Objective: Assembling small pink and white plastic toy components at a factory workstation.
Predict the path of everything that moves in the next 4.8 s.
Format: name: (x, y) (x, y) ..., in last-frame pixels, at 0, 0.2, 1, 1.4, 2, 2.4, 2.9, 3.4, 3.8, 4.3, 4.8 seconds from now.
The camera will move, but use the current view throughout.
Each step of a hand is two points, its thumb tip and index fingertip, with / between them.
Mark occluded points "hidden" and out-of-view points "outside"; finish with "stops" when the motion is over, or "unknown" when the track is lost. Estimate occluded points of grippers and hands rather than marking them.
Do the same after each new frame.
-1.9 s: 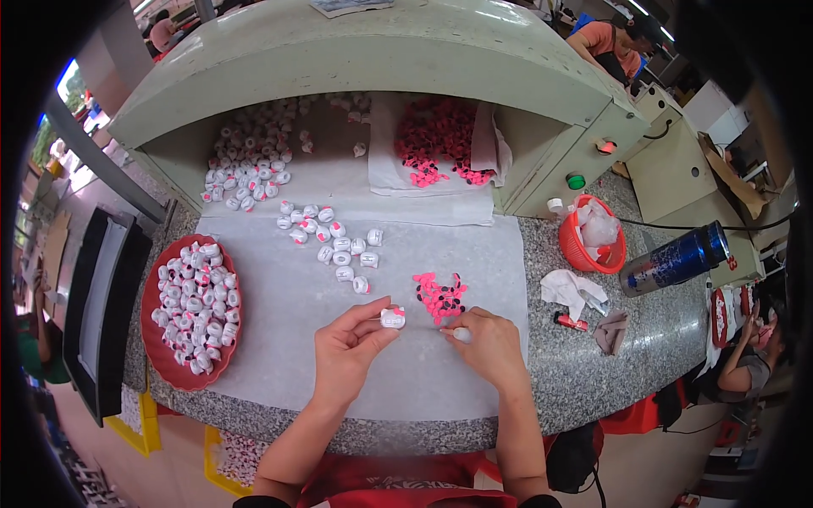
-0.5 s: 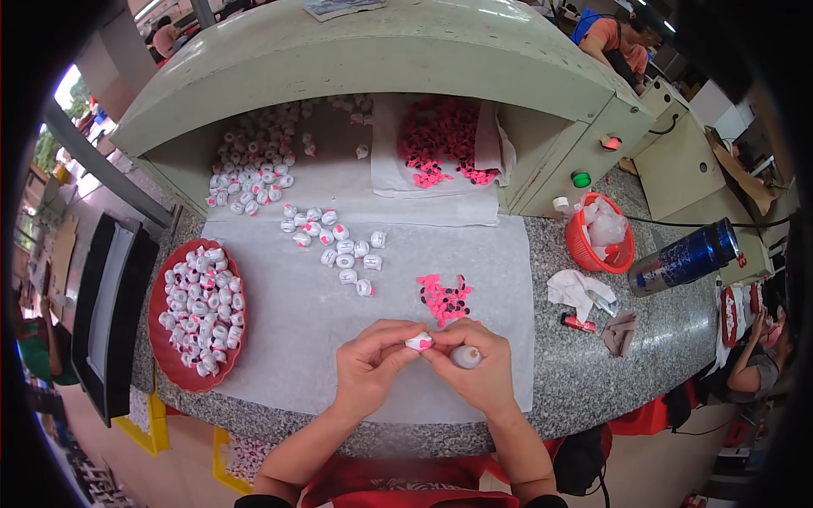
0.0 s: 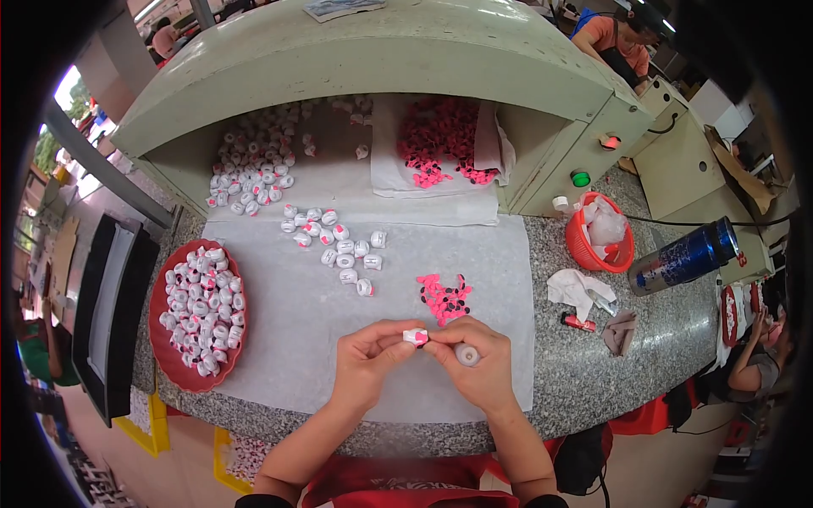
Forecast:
translucent glue squeeze bottle: (467, 354) (459, 361) (471, 366) (463, 359) (464, 359) (464, 360) (465, 348) (463, 336) (474, 336) (467, 374) (464, 378)
white toy cat head: (415, 337) (420, 341) (427, 342) (419, 338) (422, 342) (417, 339) (271, 310) hidden hidden hidden hidden
white toy cat head: (365, 287) (365, 287) (365, 287) (365, 287) (365, 287) (365, 287) (365, 287) (371, 300) (392, 325) stops
left hand: (411, 347)/(412, 321) (414, 348)/(414, 323) (414, 356)/(415, 330) (412, 351)/(412, 326) (412, 354)/(417, 330) (413, 350)/(414, 327) (288, 328)/(280, 312) (373, 308)/(374, 291) (397, 336)/(392, 310) (398, 342)/(389, 314) (398, 345)/(389, 319)
right hand: (430, 348)/(436, 335) (423, 356)/(425, 341) (429, 354)/(433, 340) (428, 350)/(430, 328) (430, 353)/(431, 334) (429, 351)/(431, 335) (420, 357)/(429, 345) (443, 341)/(451, 318) (460, 344)/(470, 317) (445, 370)/(459, 348) (442, 373)/(453, 352)

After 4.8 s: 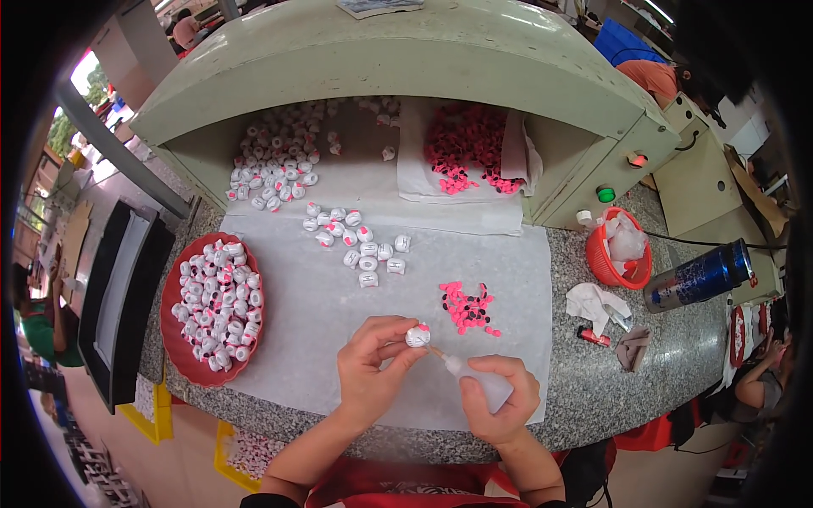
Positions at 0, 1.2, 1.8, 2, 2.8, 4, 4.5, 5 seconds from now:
left hand: (420, 349)/(414, 323) (440, 316)/(441, 299) (427, 338)/(447, 318) (410, 319)/(409, 295) (382, 324)/(384, 297) (421, 342)/(418, 314) (420, 345)/(417, 311) unknown
right hand: (464, 379)/(477, 359) (496, 331)/(496, 320) (497, 340)/(495, 332) (498, 341)/(496, 334) (496, 348)/(491, 338) (470, 376)/(480, 358) (474, 374)/(485, 356) (475, 374)/(487, 356)

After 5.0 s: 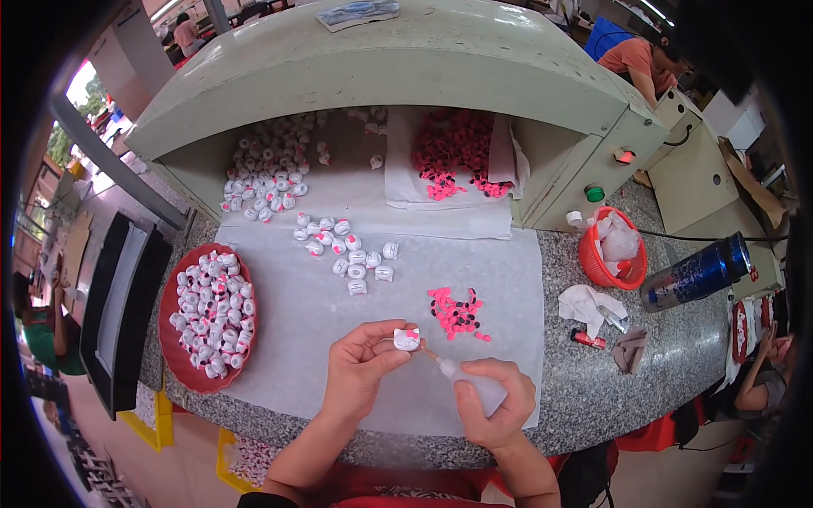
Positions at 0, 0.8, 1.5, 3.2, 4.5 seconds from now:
translucent glue squeeze bottle: (479, 387) (480, 391) (583, 327) hidden hidden
white toy cat head: (407, 336) (408, 336) (461, 359) hidden hidden
white wiping cloth: (587, 306) (587, 306) (592, 305) (599, 327) (599, 327)
right hand: (459, 383)/(470, 365) (458, 384)/(467, 367) (583, 326)/(586, 320) (450, 321)/(458, 317) (491, 332)/(495, 326)

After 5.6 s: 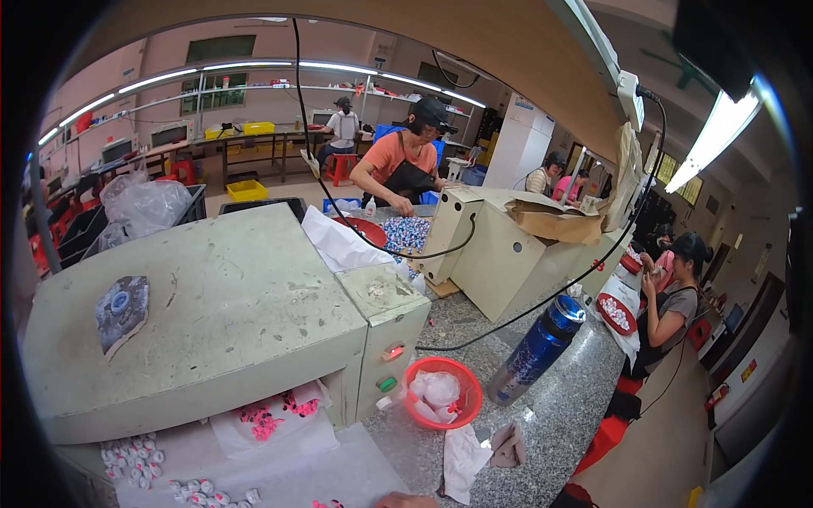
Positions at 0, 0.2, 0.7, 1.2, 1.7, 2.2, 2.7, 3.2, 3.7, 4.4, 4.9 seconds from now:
translucent glue squeeze bottle: hidden hidden hidden (404, 496) outside outside outside outside outside outside outside
small pink and black toy part: hidden hidden hidden (369, 507) outside outside outside outside hidden hidden hidden
right hand: outside/(380, 507) outside/(380, 506) outside/(378, 505) outside/(377, 506) outside outside outside outside outside outside outside

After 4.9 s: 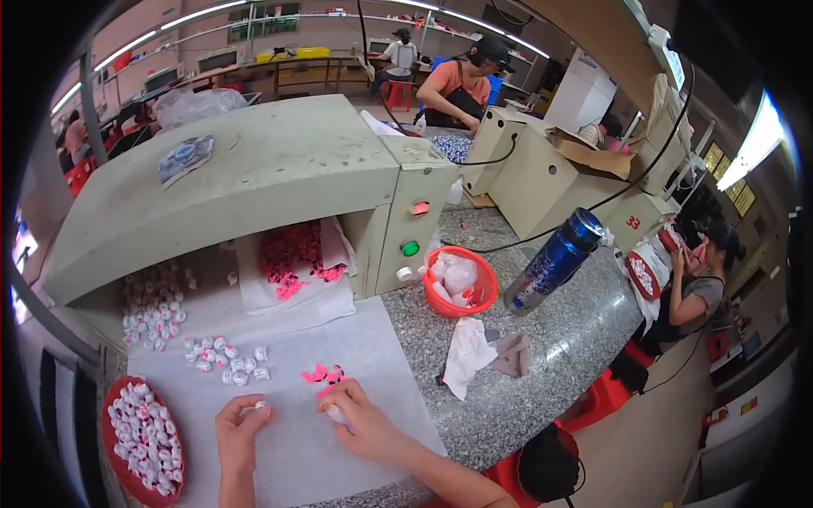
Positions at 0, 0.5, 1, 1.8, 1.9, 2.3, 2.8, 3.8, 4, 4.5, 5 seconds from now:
translucent glue squeeze bottle: (338, 414) (375, 421) (366, 434) (363, 439) (365, 437) (365, 433) (367, 432) (368, 395) (370, 400) (348, 420) (361, 424)
white toy cat head: (260, 406) (292, 413) (293, 413) (295, 415) (295, 414) (296, 414) (295, 414) (277, 405) (296, 412) (275, 403) (302, 414)
small pink and black toy part: hidden hidden hidden hidden hidden hidden hidden (342, 412) (343, 419) (331, 421) (320, 428)
left hand: (258, 410)/(257, 400) (303, 424)/(295, 400) (308, 426)/(292, 400) (307, 427)/(296, 403) (306, 427)/(296, 402) (306, 427)/(295, 401) (305, 429)/(294, 402) (289, 417)/(276, 392) (307, 423)/(295, 397) (287, 415)/(273, 390) (310, 425)/(301, 401)
right hand: (339, 418)/(326, 400) (360, 427)/(361, 405) (347, 434)/(351, 417) (344, 437)/(343, 424) (345, 435)/(344, 423) (347, 434)/(348, 420) (349, 433)/(350, 420) (343, 402)/(343, 399) (346, 409)/(341, 406) (341, 425)/(341, 414) (331, 431)/(333, 422)

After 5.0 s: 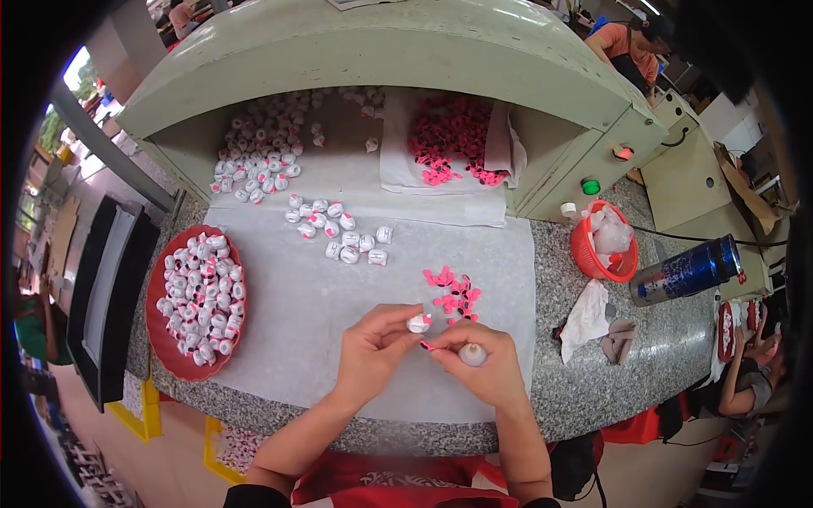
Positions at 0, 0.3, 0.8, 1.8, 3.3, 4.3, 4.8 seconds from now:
translucent glue squeeze bottle: (473, 354) (478, 345) (477, 348) (475, 348) (471, 331) (474, 356) (475, 373)
white toy cat head: (418, 323) (433, 331) (431, 336) (436, 338) hidden hidden hidden
white toy cat head: (333, 250) (333, 250) (333, 250) (333, 250) (335, 255) (410, 321) (412, 323)
left hand: (414, 336)/(415, 306) (427, 344)/(435, 317) (428, 346)/(436, 323) (427, 349)/(426, 316) (340, 265)/(337, 245) (409, 337)/(408, 300) (406, 338)/(410, 305)
right hand: (437, 351)/(443, 342) (444, 342)/(451, 332) (442, 345)/(448, 333) (436, 350)/(442, 331) (458, 330)/(462, 310) unknown

